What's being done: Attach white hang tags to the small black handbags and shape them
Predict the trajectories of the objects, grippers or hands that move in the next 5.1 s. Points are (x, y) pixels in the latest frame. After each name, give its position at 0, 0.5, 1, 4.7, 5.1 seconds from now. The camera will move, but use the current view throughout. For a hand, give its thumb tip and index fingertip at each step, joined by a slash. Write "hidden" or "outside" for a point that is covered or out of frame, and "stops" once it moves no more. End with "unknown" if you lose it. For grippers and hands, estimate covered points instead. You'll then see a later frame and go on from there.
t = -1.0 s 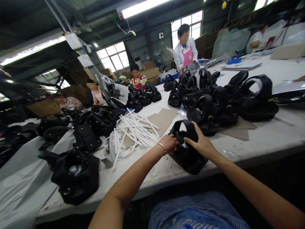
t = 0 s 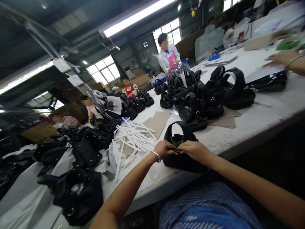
small black handbag: (183, 151) (185, 152) (181, 151) (181, 144) (181, 144)
left hand: (177, 153)/(177, 149) (178, 157)/(177, 152) (174, 151)/(173, 151) (134, 176)/(135, 171) (134, 177)/(133, 171)

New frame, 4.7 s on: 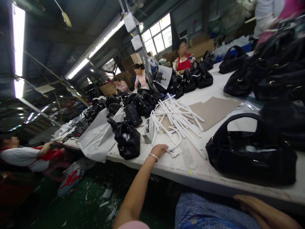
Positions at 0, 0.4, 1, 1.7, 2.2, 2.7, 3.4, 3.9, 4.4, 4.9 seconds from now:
small black handbag: (250, 155) (250, 155) (250, 155) (250, 155) (240, 153) (241, 158) (247, 157) (254, 155) stops
white hang tag: (175, 151) (175, 151) (173, 150) (213, 170) (268, 176) (251, 171) (244, 174) (227, 173) (223, 169) (222, 164)
left hand: (167, 151)/(169, 148) (167, 152)/(167, 147) (163, 143)/(164, 144) (196, 152)/(196, 153) (216, 143)/(216, 137) (218, 152)/(214, 146) (216, 152)/(212, 145) (212, 157)/(213, 158) (212, 150)/(212, 151) (220, 152)/(215, 146)

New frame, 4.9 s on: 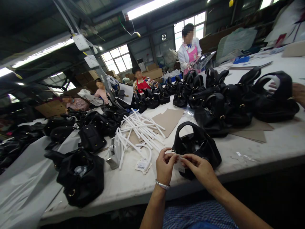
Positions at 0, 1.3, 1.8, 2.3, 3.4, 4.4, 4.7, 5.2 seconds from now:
small black handbag: (196, 149) (196, 149) (196, 149) (196, 149) (197, 156) stops
white hang tag: (180, 164) (181, 164) (184, 164) (176, 164) (201, 145) stops
left hand: (176, 154)/(173, 150) (181, 157)/(183, 159) (184, 161)/(185, 156) (179, 164)/(170, 152) (186, 154)/(187, 149) (192, 149)/(193, 146) (195, 148)/(195, 147) (192, 154)/(191, 157)
right hand: (183, 159)/(181, 158) (184, 157)/(183, 155) (185, 157)/(184, 157) (199, 160)/(195, 156) (206, 143)/(202, 141) (213, 158)/(200, 153) (203, 163)/(198, 155) (201, 156)/(203, 155)

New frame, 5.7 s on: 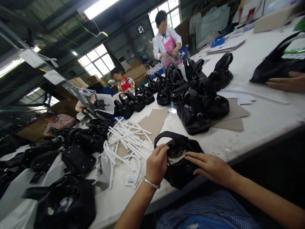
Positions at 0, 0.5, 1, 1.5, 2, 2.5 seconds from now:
left hand: (165, 152)/(170, 148) (178, 171)/(177, 161) (179, 167)/(178, 162) (154, 145)/(155, 144) (171, 150)/(170, 147) (175, 153)/(172, 144)
right hand: (196, 168)/(185, 157) (194, 165)/(186, 161) (186, 158)/(182, 154) (178, 153)/(180, 149) (185, 167)/(178, 152) (183, 161)/(179, 154)

